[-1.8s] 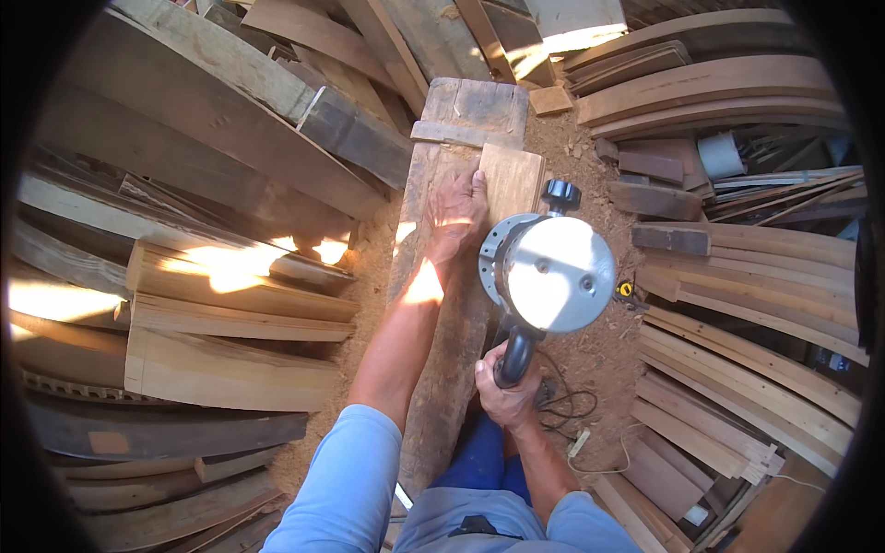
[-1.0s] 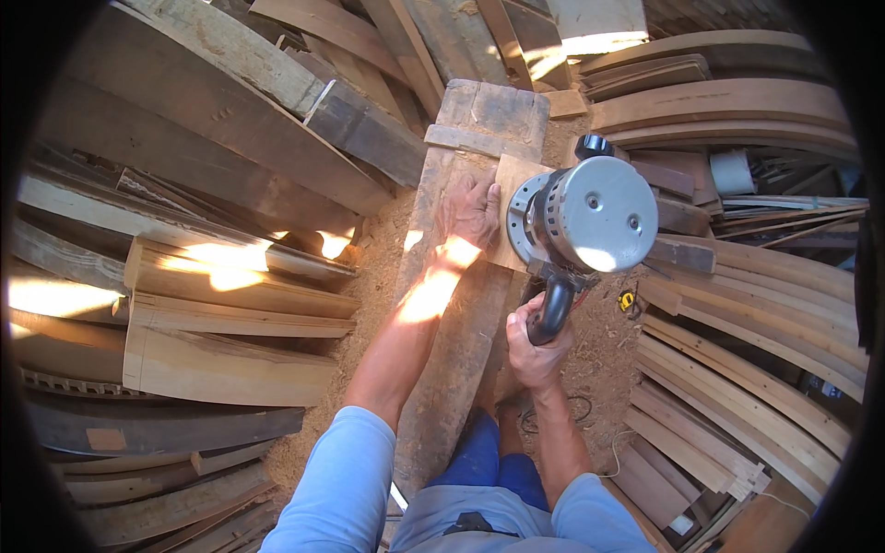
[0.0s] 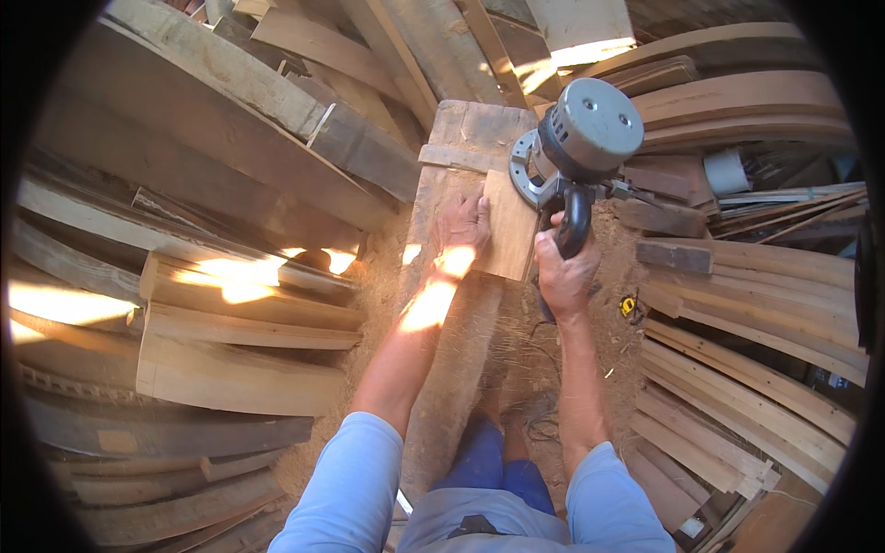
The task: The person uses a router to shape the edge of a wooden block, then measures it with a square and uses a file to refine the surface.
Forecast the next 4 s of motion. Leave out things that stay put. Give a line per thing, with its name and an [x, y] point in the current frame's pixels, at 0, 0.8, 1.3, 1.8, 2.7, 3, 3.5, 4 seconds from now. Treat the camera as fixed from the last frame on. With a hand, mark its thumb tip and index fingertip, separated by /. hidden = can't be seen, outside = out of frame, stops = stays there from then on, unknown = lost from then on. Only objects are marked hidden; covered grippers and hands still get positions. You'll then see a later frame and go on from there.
grey electric router: [575, 145] [634, 316] [609, 326] [596, 341] [597, 381] stops
small light wooden block: [506, 225] [482, 219] [444, 215] [430, 210] [478, 211] [600, 363] outside outside
left hand: [485, 199]/[483, 183] [464, 193]/[464, 179] [434, 187]/[430, 171] [423, 184]/[420, 168] [519, 240]/[488, 178] [587, 400]/[601, 305] outside/[662, 516] outside
right hand: [544, 234]/[554, 220] [630, 319]/[629, 328] [614, 340]/[612, 340] [574, 371]/[567, 373] [550, 455]/[551, 453] [532, 486]/[532, 484] [450, 543]/[447, 546] [445, 533]/[440, 533]

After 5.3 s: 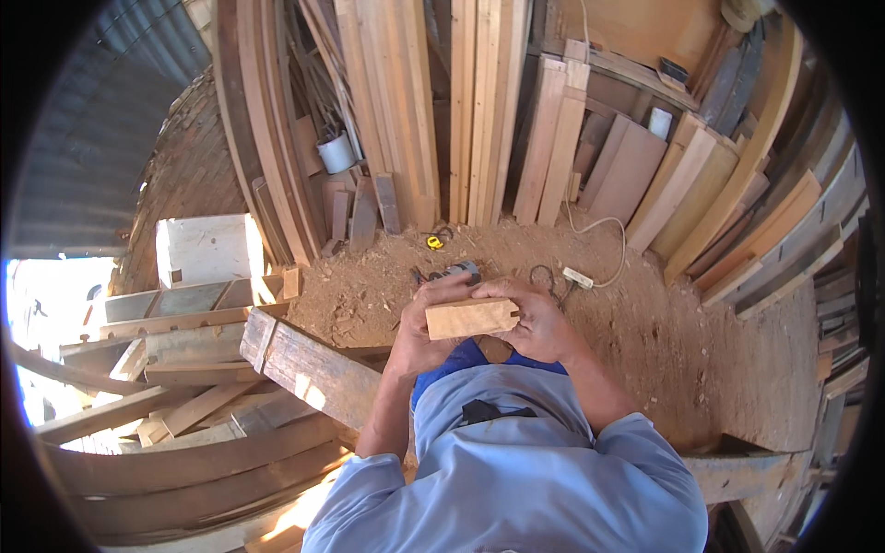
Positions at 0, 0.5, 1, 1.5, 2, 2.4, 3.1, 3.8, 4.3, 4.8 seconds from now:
small light wooden block: [472, 317] [506, 308] [513, 304] [518, 302] [503, 290] [404, 274] [405, 285] [380, 276] [383, 295] [410, 311]
metal try square: hidden hidden hidden hidden hidden hidden hidden [637, 344] [580, 246] [576, 249]
left hand: [480, 331]/[460, 281] [504, 321]/[497, 294] [517, 317]/[508, 288] [526, 319]/[515, 285] [506, 307]/[492, 275] [408, 289]/[391, 264] [418, 297]/[397, 276] [391, 287]/[373, 275] [395, 310]/[371, 285] [424, 328]/[397, 296]
right hand: [486, 330]/[478, 294] [654, 387]/[666, 379] [634, 480]/[638, 489] [630, 474]/[631, 482] [627, 477]/[623, 481] [569, 494]/[572, 494] [616, 455]/[623, 448] [661, 344]/[664, 329] [630, 247]/[632, 249] [663, 242]/[653, 252]

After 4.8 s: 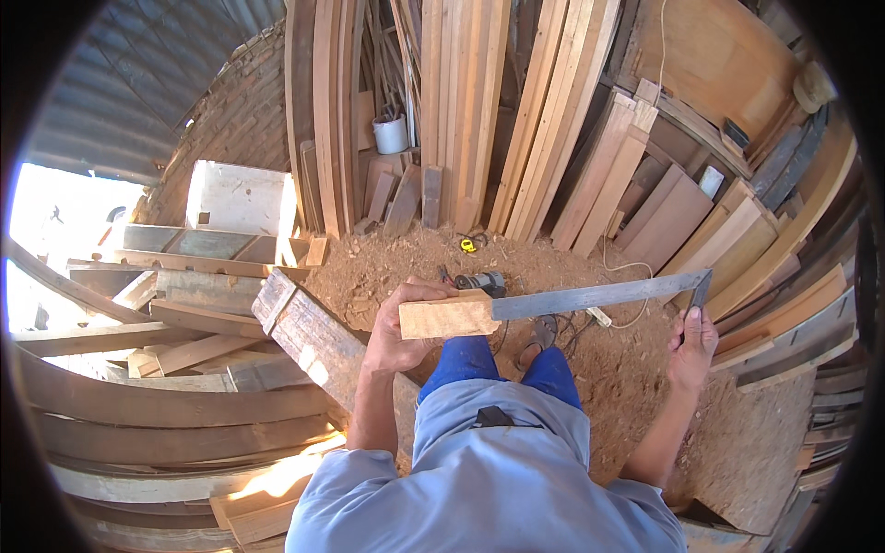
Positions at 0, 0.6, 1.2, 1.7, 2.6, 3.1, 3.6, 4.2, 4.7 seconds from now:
small light wooden block: [448, 315] [445, 326] [444, 321] [446, 305] [505, 331] [481, 331] [459, 331] stops
metal try square: [615, 292] [612, 303] [606, 299] [629, 261] [546, 341] [597, 276] [622, 331] [611, 329] [608, 327]
left hand: [458, 335]/[439, 297] [452, 346]/[437, 311] [450, 340]/[436, 307] [448, 319]/[432, 286] [484, 373]/[496, 324] [484, 353]/[470, 314] [465, 361]/[447, 315] [459, 358]/[442, 313] [458, 357]/[440, 312]
right hand: [696, 307]/[685, 313] [692, 322]/[679, 329] [684, 322]/[673, 324] [685, 324]/[675, 324] [531, 331]/[521, 339] [637, 318]/[633, 310] [708, 341]/[694, 346] [694, 340]/[682, 347] [690, 339]/[679, 348]

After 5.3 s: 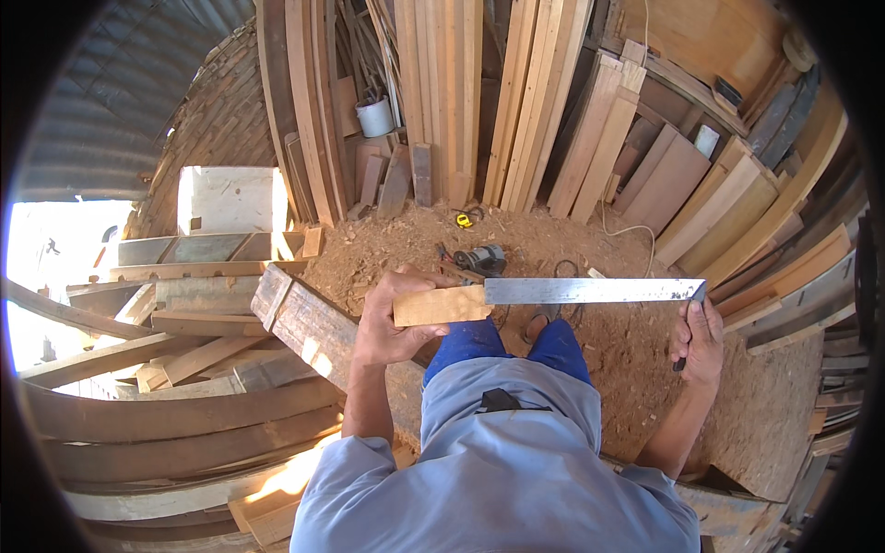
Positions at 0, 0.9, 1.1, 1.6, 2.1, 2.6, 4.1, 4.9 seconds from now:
small light wooden block: [442, 306] [447, 307] [442, 309] [382, 339] [363, 370] [364, 367] [458, 316] [462, 294]
metal try square: [611, 293] [609, 294] [606, 294] [642, 318] [618, 423] [626, 426] [636, 410] [636, 410]
left hand: [454, 333]/[428, 289] [455, 334]/[431, 291] [452, 338]/[427, 293] [343, 301]/[344, 302] [343, 341]/[332, 345] [360, 345]/[329, 351] [439, 286]/[464, 286] [481, 301]/[421, 266]

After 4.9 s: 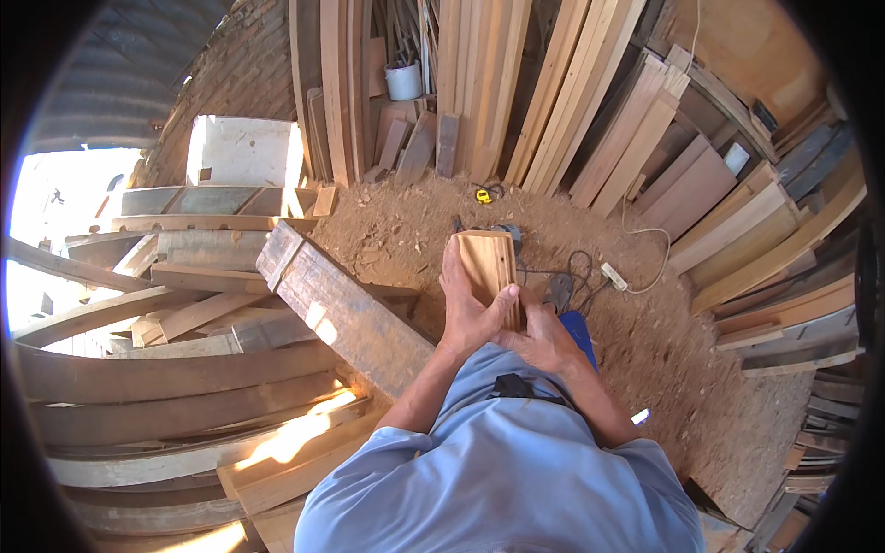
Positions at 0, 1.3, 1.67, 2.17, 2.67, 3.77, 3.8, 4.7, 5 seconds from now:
small light wooden block: [489, 276] [511, 296] [498, 283] [461, 289] [417, 294] [428, 287] [429, 288] [513, 273] [518, 274]
left hand: [508, 286]/[449, 241] [483, 309]/[473, 265] [470, 274]/[476, 251] [437, 277]/[465, 276] [392, 292]/[413, 286] [407, 278]/[430, 275] [409, 278]/[431, 276] [488, 320]/[492, 299] [463, 326]/[495, 314]
right hand: [496, 336]/[504, 289] [523, 326]/[514, 297] [515, 331]/[507, 294] [497, 331]/[486, 301] [522, 310]/[513, 300] [531, 309]/[520, 304] [531, 309]/[520, 304] [563, 275]/[506, 259] [561, 279]/[521, 248]

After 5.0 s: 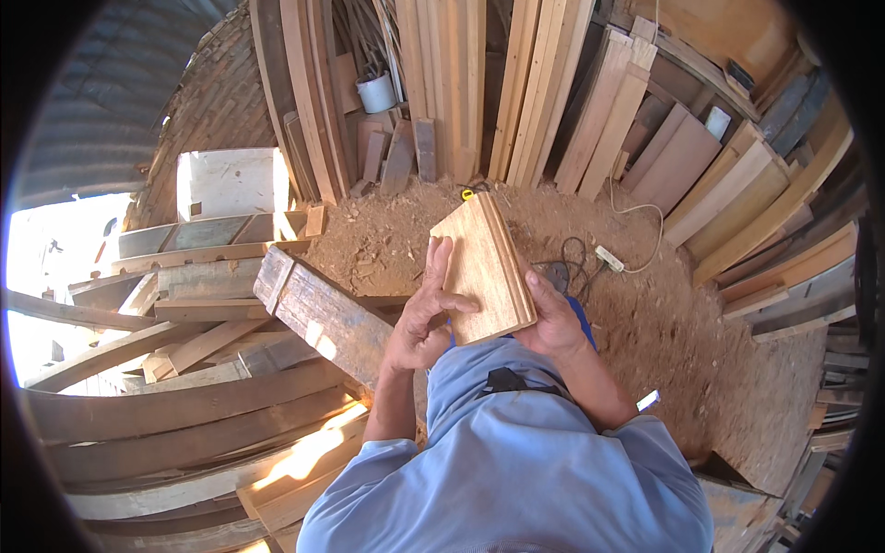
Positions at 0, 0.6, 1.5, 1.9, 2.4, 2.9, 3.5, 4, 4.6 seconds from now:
small light wooden block: [483, 271] [480, 276] [469, 284] [465, 279] [450, 349] [340, 330] stops
left hand: [444, 328]/[471, 313] [468, 298]/[455, 257] [448, 276]/[459, 238] [451, 279]/[432, 241] [439, 367]/[452, 315] [375, 325]/[332, 329] [408, 307]/[387, 291] [498, 288]/[493, 286] [496, 266]/[494, 276]
right hand: [531, 270]/[491, 245] [519, 292]/[495, 247] [490, 313]/[486, 259] [479, 333]/[482, 269] [492, 336]/[463, 327] [513, 286]/[509, 263] [547, 295]/[548, 284] [562, 268]/[564, 267] [518, 245]/[518, 243]

